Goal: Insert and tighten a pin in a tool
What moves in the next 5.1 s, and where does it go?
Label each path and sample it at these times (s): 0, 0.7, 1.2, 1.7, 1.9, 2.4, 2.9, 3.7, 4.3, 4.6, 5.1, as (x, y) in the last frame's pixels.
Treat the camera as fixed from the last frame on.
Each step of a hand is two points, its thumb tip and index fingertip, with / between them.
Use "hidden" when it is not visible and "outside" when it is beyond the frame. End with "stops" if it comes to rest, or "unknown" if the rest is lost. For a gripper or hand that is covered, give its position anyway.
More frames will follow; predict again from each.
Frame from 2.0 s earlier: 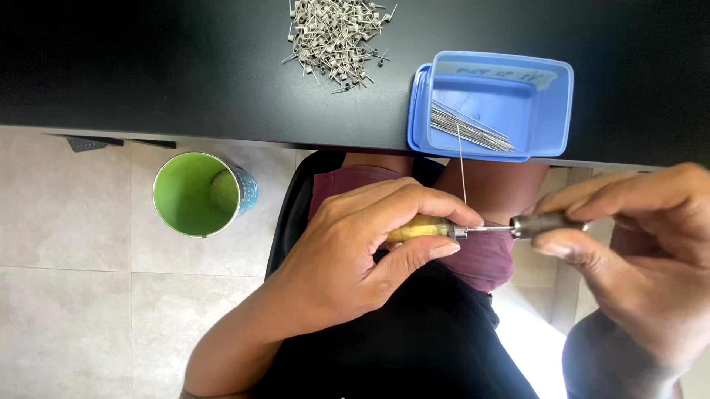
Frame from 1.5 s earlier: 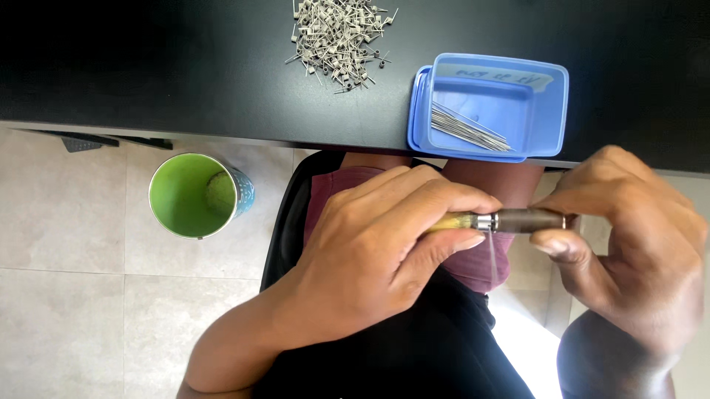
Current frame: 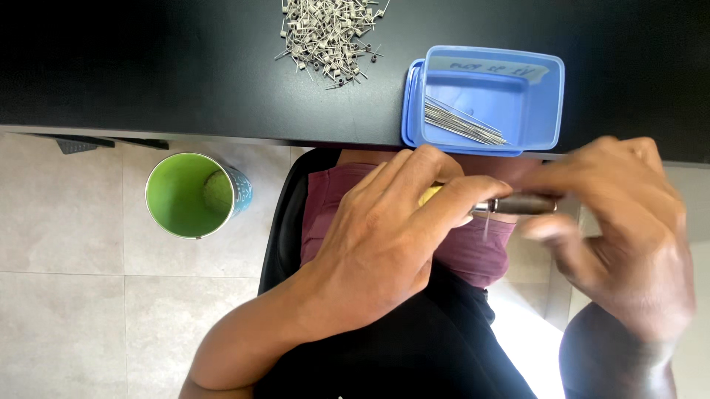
yellow-handled coiling tool: (435, 196) (470, 204) (395, 166) (298, 135) (357, 191) (422, 242) (434, 266) (466, 290) (422, 218) (444, 228) (482, 229)
dark metal winding cylinder: (524, 205) (534, 206) (541, 182) (561, 163) (571, 155) (599, 129) hidden hidden (544, 226) (537, 230) (541, 223)
thin metal wire pin: (487, 225) (501, 215) (429, 169) hidden hidden hidden hidden hidden hidden hidden hidden
thin metal wire pin: hidden hidden hidden hidden hidden (509, 193) (488, 258) (498, 254) (453, 167) (478, 176) (504, 277)
left hand: (437, 197)/(495, 186) (474, 204)/(486, 195) (415, 141)/(378, 145) (291, 94)/(259, 111) (363, 168)/(343, 163) (436, 255)/(453, 243) (459, 283)/(464, 269) (462, 302)/(483, 288) (440, 233)/(458, 218) (463, 245)/(484, 224) (496, 234)/(504, 212)
right hand: (526, 237)/(523, 190) (509, 228)/(535, 193) (538, 205)/(562, 178) (481, 133)/(517, 124) (492, 124)/(498, 134) (529, 192)/(536, 197) (487, 259)/(502, 275) (489, 261)/(501, 274) (532, 256)/(537, 202) (534, 257)/(575, 224) (558, 245)/(561, 216)

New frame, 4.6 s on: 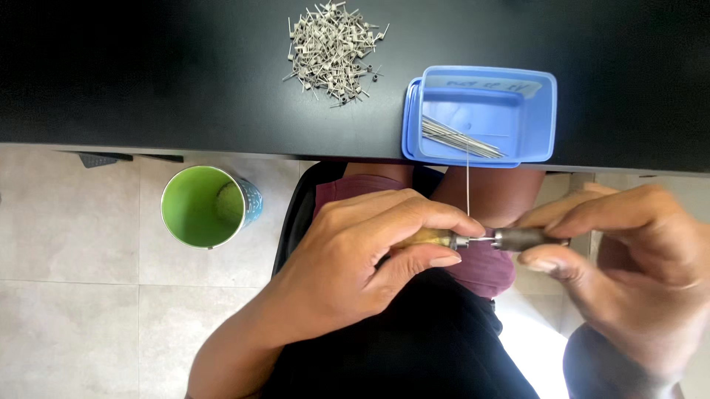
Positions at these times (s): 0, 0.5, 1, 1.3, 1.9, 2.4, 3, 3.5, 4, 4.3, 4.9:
yellow-handled coiling tool: (437, 237) (470, 238) (476, 224) (476, 221) (474, 218) (477, 220) (461, 213) (319, 136) (354, 197) (421, 246) (423, 270)
dark metal winding cylinder: (530, 239) (533, 232) (527, 223) (524, 219) (527, 220) (530, 221) (532, 222) (593, 128) hidden hidden hidden
thin metal wire pin: (468, 188) (495, 284) (494, 226) (502, 230) (495, 220) (497, 220) (497, 215) hidden hidden hidden hidden
left hand: (455, 254)/(475, 233) (483, 243)/(492, 223) (464, 221)/(491, 209) (465, 213)/(494, 201) (472, 222)/(487, 199) (470, 216)/(497, 206) (477, 227)/(465, 205) (318, 99)/(308, 108) (361, 168)/(341, 173) (426, 239)/(435, 239) (450, 279)/(458, 273)
right hand: (528, 266)/(566, 234) (548, 253)/(553, 226) (544, 242)/(541, 215) (522, 229)/(553, 212) (538, 242)/(542, 209) (553, 235)/(542, 220) (538, 229)/(533, 241) (555, 136)/(541, 117) (487, 136)/(498, 144) (503, 142)/(520, 141) (487, 265)/(497, 273)

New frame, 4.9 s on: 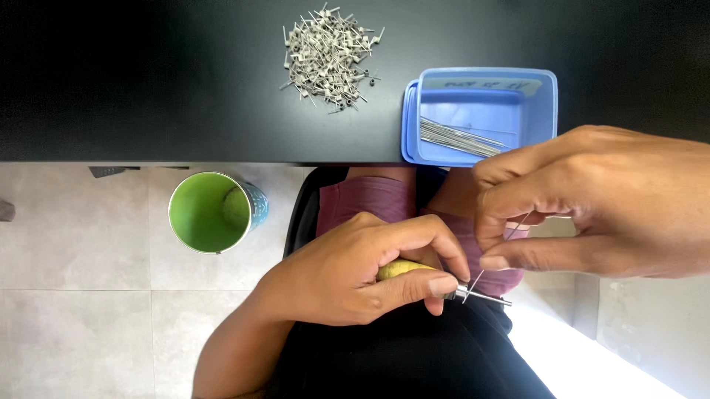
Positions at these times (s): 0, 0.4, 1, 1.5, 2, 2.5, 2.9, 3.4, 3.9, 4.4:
yellow-handled coiling tool: (424, 275) (426, 278) (456, 299) (420, 244) (412, 235) (427, 245) (439, 237) (425, 219) (424, 214) (423, 210)
dark metal winding cylinder: hidden hidden hidden (563, 155) (531, 226) (516, 245) (518, 229) (515, 224) (515, 218) (519, 215)
thin metal wire pin: (496, 254) (494, 261) (495, 258) (453, 192) (440, 180) (463, 206) (480, 237) (480, 264) (483, 249) (487, 232)
left hand: (451, 284)/(460, 276) (451, 290)/(461, 278) (454, 312)/(481, 300) (437, 262)/(461, 244) (432, 248)/(449, 229) (444, 264)/(467, 231) (457, 246)/(463, 224) (420, 222)/(483, 216) (419, 223)/(481, 207) (435, 213)/(479, 199)
right hand: (489, 266)/(501, 274) (479, 280)/(495, 291) (482, 278)/(504, 289) (523, 178)/(520, 171) (524, 245)/(567, 210) (538, 255)/(532, 238) (530, 244)/(537, 225) (539, 232)/(538, 235) (521, 246)/(522, 212) (507, 242)/(527, 173)

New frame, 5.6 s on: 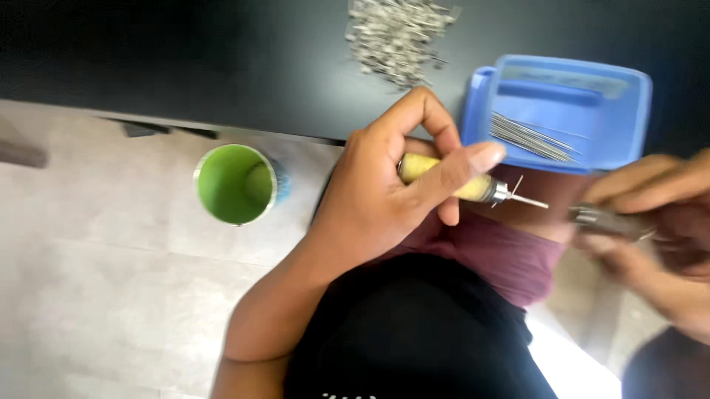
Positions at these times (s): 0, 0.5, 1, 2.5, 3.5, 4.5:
yellow-handled coiling tool: (468, 186) (372, 148) (466, 229) (495, 297) (531, 338) (474, 235)
dark metal winding cylinder: (608, 222) hidden hidden hidden (641, 230) (605, 279)
thin metal wire pin: hidden hidden hidden (565, 302) (565, 317) (515, 192)
left hand: (491, 155)/(446, 167) (374, 108)/(346, 130) (477, 223)/(462, 216) (520, 297)/(533, 300) (523, 338)/(557, 350) (493, 245)/(514, 239)
right hand: (594, 249)/(625, 206) (552, 130)/(569, 105) (555, 144)/(578, 132) (593, 292)/(573, 282) (587, 307)/(562, 296) (587, 297)/(587, 261)

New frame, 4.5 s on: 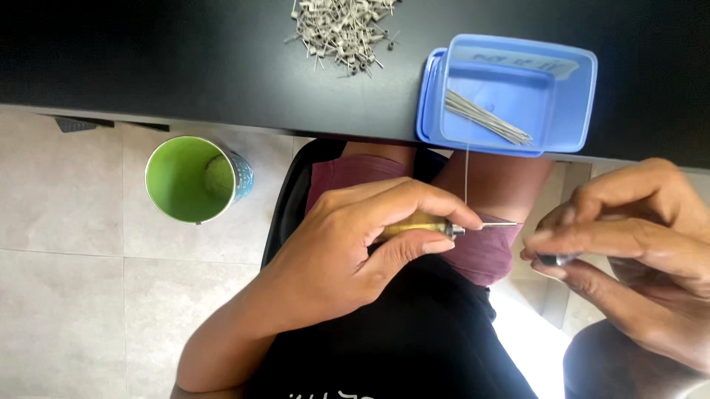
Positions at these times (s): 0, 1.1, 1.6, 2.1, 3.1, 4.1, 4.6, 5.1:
yellow-handled coiling tool: (428, 225) (468, 252) (492, 236) (494, 222) (492, 217) (375, 145) (366, 191) (440, 241)
dark metal winding cylinder: (557, 257) (540, 260) (548, 235) (551, 222) (551, 218) (618, 126) (625, 125) (635, 123)
thin metal wire pin: (467, 177) (500, 214) (550, 232) (517, 222) (516, 217) hidden hidden hidden
left hand: (447, 234)/(469, 225) (491, 271)/(515, 241) (504, 231)/(504, 229) (462, 208)/(522, 202) (492, 216)/(518, 200) (394, 114)/(356, 123) (381, 168)/(349, 164) (447, 264)/(463, 234)
right hand: (541, 275)/(541, 241) (557, 274)/(566, 265) (576, 252)/(563, 234) (530, 256)/(568, 197) (573, 242)/(566, 205) (587, 128)/(585, 117) (498, 124)/(520, 128) (549, 184)/(556, 189)

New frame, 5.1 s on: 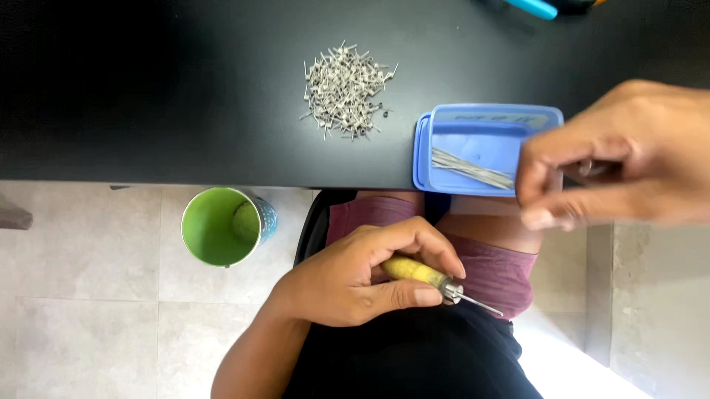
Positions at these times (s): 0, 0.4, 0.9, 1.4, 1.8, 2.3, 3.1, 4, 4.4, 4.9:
yellow-handled coiling tool: (433, 278) (434, 301) (444, 316) (444, 278) (423, 261) (428, 270) (448, 271) (454, 251) (454, 249) (468, 252)
dark metal winding cylinder: (592, 170) (586, 168) (577, 166) (569, 164) (535, 257) (548, 275) (522, 264) (525, 247) stops
thin metal wire pin: hidden (498, 291) (502, 293) (471, 230) (450, 216) (451, 226) (477, 307) (488, 250) (483, 225) (488, 250)
left hand: (439, 298)/(453, 271) (455, 311)/(462, 304) (460, 337)/(472, 322) (448, 287)/(468, 277) (439, 273)/(455, 255) (445, 287)/(462, 257) (460, 281)/(474, 254) (456, 248)/(463, 241) (456, 246)/(458, 241) (468, 250)/(489, 234)
right hand: (528, 224)/(537, 227) (507, 285)/(516, 295) (495, 303)/(509, 314) (511, 235)/(517, 130) (528, 284)/(565, 240) (519, 306)/(545, 270) (529, 289)/(545, 248) (534, 270)/(542, 229) (530, 267)/(545, 226) (543, 268)/(538, 244)

